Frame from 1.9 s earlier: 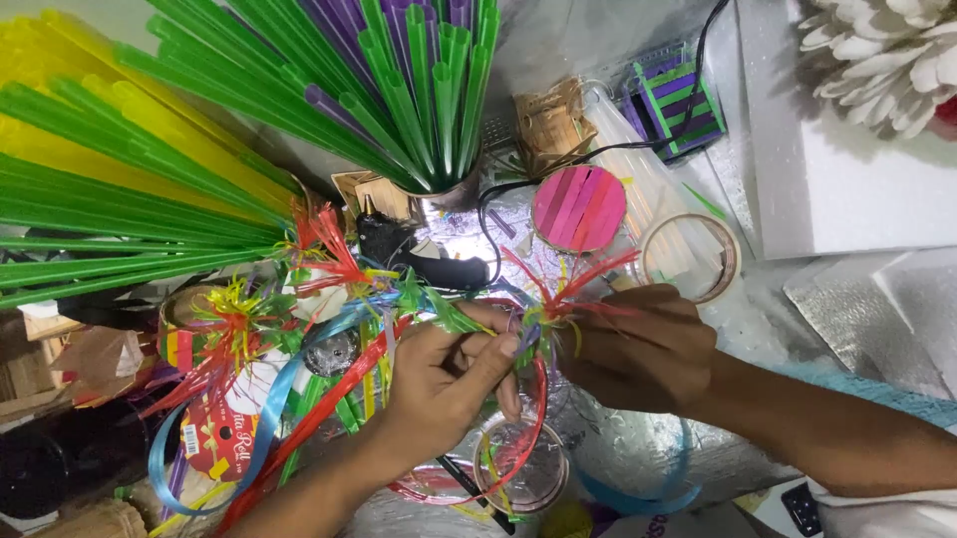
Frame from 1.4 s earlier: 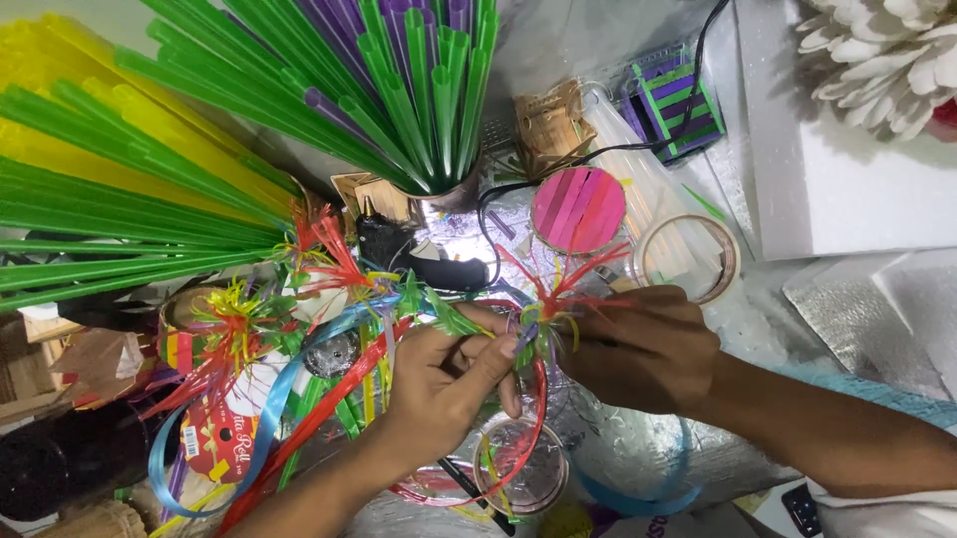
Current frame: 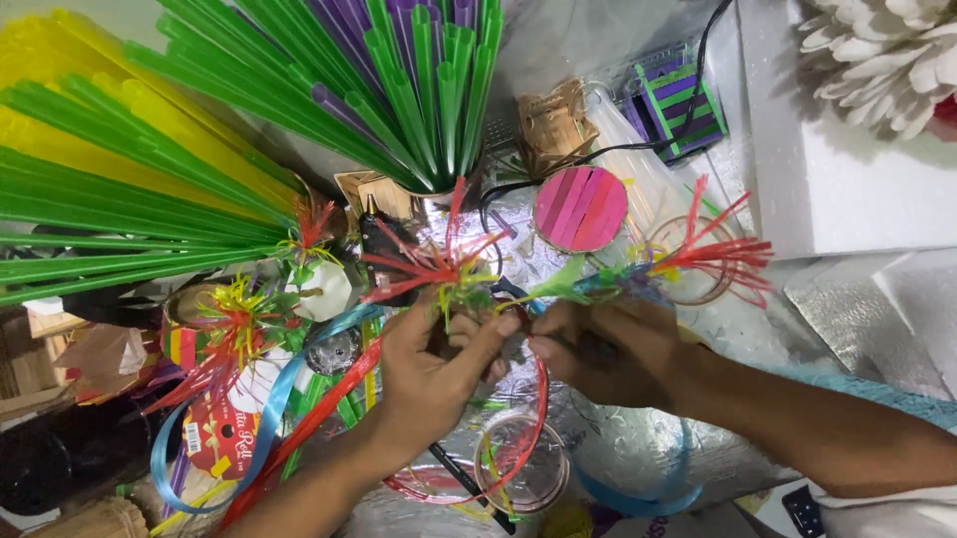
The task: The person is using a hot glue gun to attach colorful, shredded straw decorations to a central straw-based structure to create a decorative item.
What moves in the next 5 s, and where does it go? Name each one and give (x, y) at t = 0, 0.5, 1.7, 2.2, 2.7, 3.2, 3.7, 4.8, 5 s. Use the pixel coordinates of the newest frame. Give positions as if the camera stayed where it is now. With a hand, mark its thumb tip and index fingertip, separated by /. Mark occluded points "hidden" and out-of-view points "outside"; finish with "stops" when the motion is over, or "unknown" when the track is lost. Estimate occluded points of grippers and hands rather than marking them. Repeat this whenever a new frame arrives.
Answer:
two-headed shredded straw flower sprig: (546, 291) (577, 296) (568, 301) (563, 299) (564, 300) (559, 294) (546, 296) (571, 300) (573, 301)
left hand: (511, 324)/(498, 328) (525, 342)/(517, 318) (529, 348)/(492, 365) (514, 335)/(501, 338) (526, 343)/(509, 329) (512, 336)/(495, 343) (507, 339)/(489, 328) (518, 333)/(499, 303) (511, 331)/(486, 332)
right hand: (543, 335)/(547, 339) (550, 336)/(549, 318) (536, 345)/(529, 336) (547, 356)/(535, 337) (538, 357)/(522, 339) (539, 362)/(517, 345) (528, 344)/(554, 355) (552, 321)/(547, 317) (551, 321)/(554, 307)

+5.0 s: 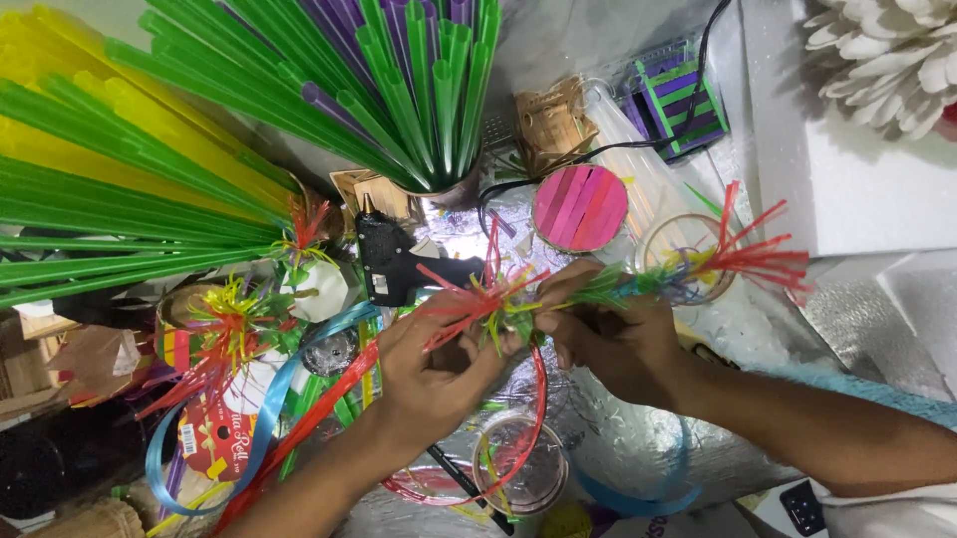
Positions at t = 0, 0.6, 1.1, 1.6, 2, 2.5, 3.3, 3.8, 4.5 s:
two-headed shredded straw flower sprig: (571, 302) (572, 314) (570, 308) (577, 305) (569, 308) (579, 318) (554, 301) (550, 289) (516, 283)
left hand: (509, 333)/(483, 333) (506, 330)/(500, 313) (504, 335)/(490, 310) (498, 339)/(496, 313) (517, 336)/(504, 309) (530, 346)/(523, 321) (505, 328)/(507, 337) (438, 326)/(390, 283) (523, 327)/(517, 300)
right hand: (549, 323)/(552, 308) (544, 324)/(537, 320) (549, 330)/(542, 313) (539, 327)/(536, 335) (543, 320)/(539, 320) (549, 326)/(547, 328) (536, 330)/(534, 325) (538, 318)/(549, 342) (519, 350)/(550, 363)

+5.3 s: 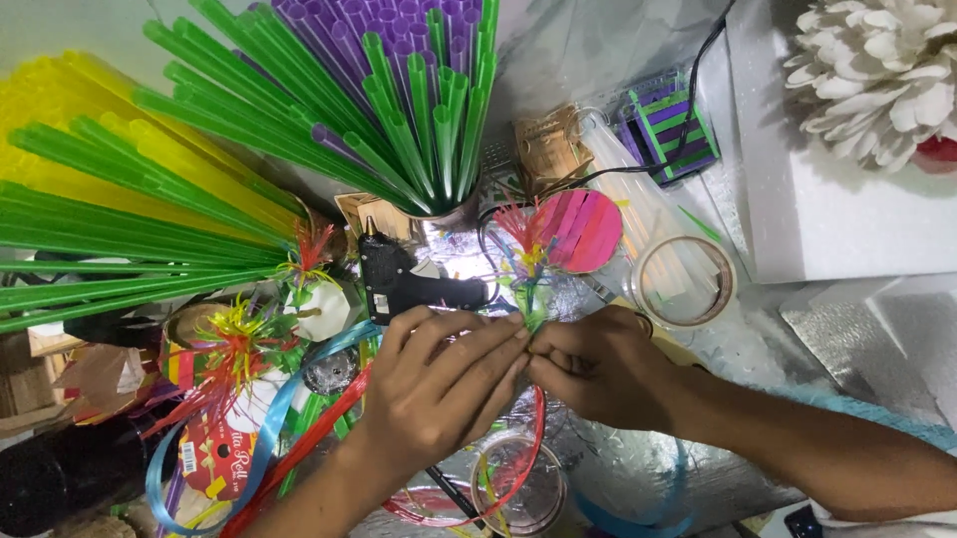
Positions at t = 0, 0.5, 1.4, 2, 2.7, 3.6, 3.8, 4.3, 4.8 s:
two-headed shredded straw flower sprig: (531, 303) (536, 303) (496, 300) (526, 314) (519, 308) (527, 328) (527, 335) (515, 328) (514, 323)
left hand: (522, 358)/(522, 339) (518, 423)/(520, 397) (515, 352)/(526, 352) (532, 363)/(547, 366) (528, 367)/(542, 375) (495, 341)/(517, 373) (500, 343)/(509, 384) (483, 332)/(492, 372) (497, 341)/(479, 391)
right hand: (531, 357)/(558, 371) (525, 342)/(528, 333) (540, 332)/(533, 316) (559, 304)/(577, 292) (542, 314)/(543, 306) (558, 355)/(543, 303) (527, 352)/(539, 321) (585, 367)/(583, 327) (537, 351)/(554, 340)

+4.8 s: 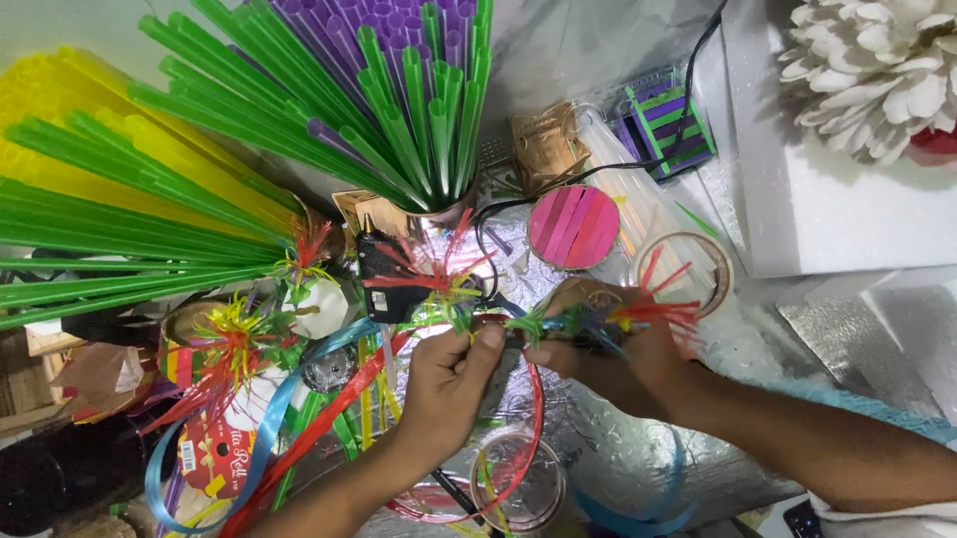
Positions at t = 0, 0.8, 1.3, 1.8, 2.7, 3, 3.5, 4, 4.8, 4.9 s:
two-headed shredded straw flower sprig: (511, 320) (516, 329) (508, 316) (511, 319) (518, 311) (514, 303) (510, 321) (487, 359) (483, 371) (484, 371)
left hand: (494, 338)/(477, 387) (501, 342)/(516, 399) (479, 336)/(512, 387) (493, 332)/(519, 322) (492, 345)/(496, 332) (484, 330)/(492, 319) (509, 367)/(518, 315) (485, 367)/(496, 355) (492, 385)/(490, 385) (489, 385)/(491, 381)
right hand: (534, 347)/(551, 336) (542, 338)/(557, 332) (545, 336)/(563, 352) (547, 326)/(546, 330) (559, 301)/(571, 330) (567, 295)/(573, 336) (557, 315)/(571, 301) (508, 370)/(522, 369) (511, 385)/(512, 380) (512, 382)/(515, 378)

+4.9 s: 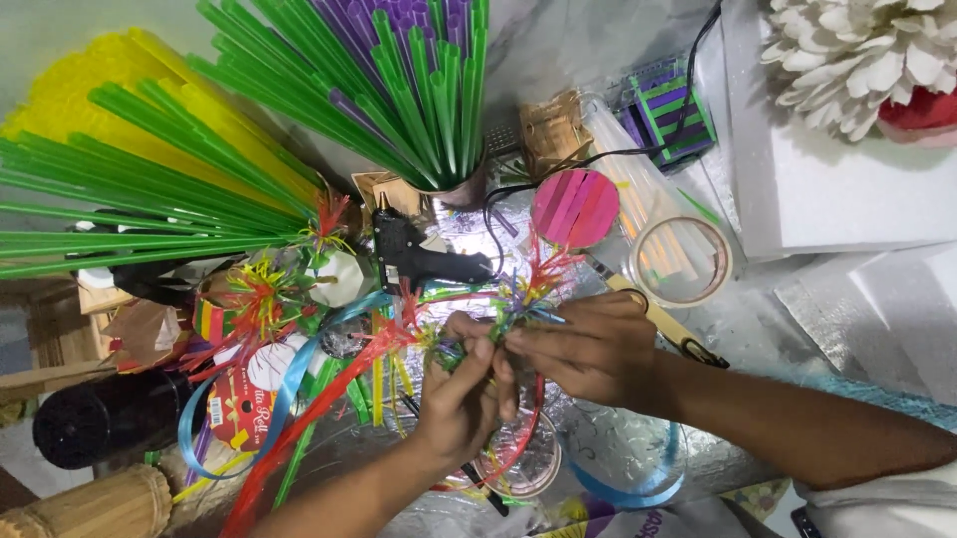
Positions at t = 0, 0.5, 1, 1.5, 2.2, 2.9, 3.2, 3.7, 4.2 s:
two-headed shredded straw flower sprig: (486, 332) (495, 318) (498, 313) (498, 312) (498, 315) (512, 328) (511, 309) (533, 309) (495, 317)
left hand: (490, 346)/(492, 343) (497, 332)/(507, 338) (503, 331)/(507, 360) (500, 331)/(503, 364) (493, 336)/(492, 365) (506, 341)/(513, 346) (508, 332)/(530, 314) (513, 337)/(498, 323) (505, 346)/(504, 341)
right hand: (511, 342)/(512, 336) (519, 335)/(524, 332) (524, 338)/(520, 332) (526, 337)/(518, 334) (535, 358)/(557, 365) (578, 329)/(530, 353) (526, 322)/(492, 318) (567, 357)/(548, 324) (524, 334)/(535, 327)

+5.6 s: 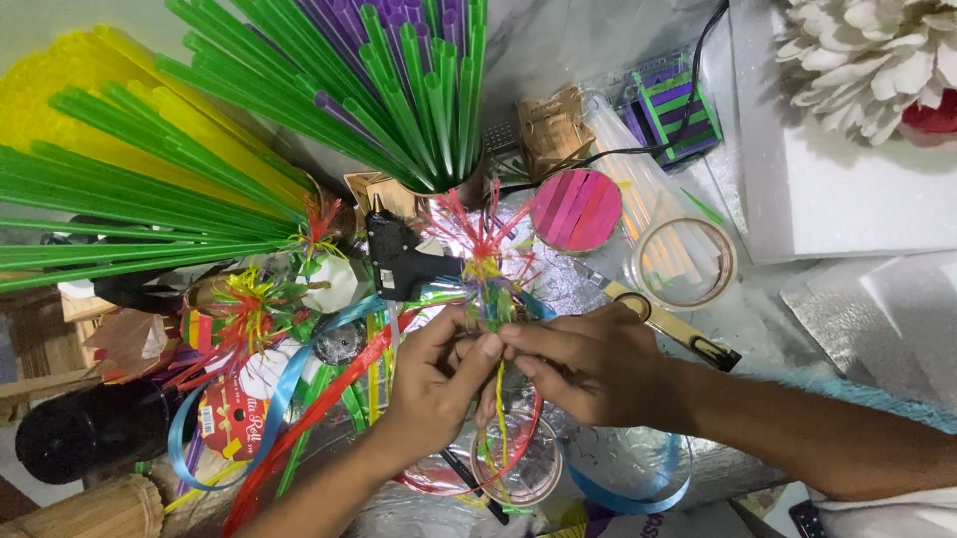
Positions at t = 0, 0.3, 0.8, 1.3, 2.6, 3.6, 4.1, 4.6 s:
two-headed shredded straw flower sprig: (490, 302) (491, 303) (486, 304) (488, 310) (509, 313) (514, 326) (519, 339) (518, 310)
left hand: (499, 344)/(501, 352) (497, 342)/(494, 354) (494, 344)/(493, 352) (493, 344)/(493, 356) (502, 352)/(510, 359) (504, 351)/(516, 360) (507, 354)/(520, 358) (512, 346)/(515, 344)
right hand: (522, 355)/(508, 331) (517, 358)/(493, 336) (514, 358)/(495, 337) (540, 347)/(522, 337) (518, 340)/(545, 336) (521, 345)/(528, 356) (528, 348)/(549, 368) (520, 333)/(531, 329)

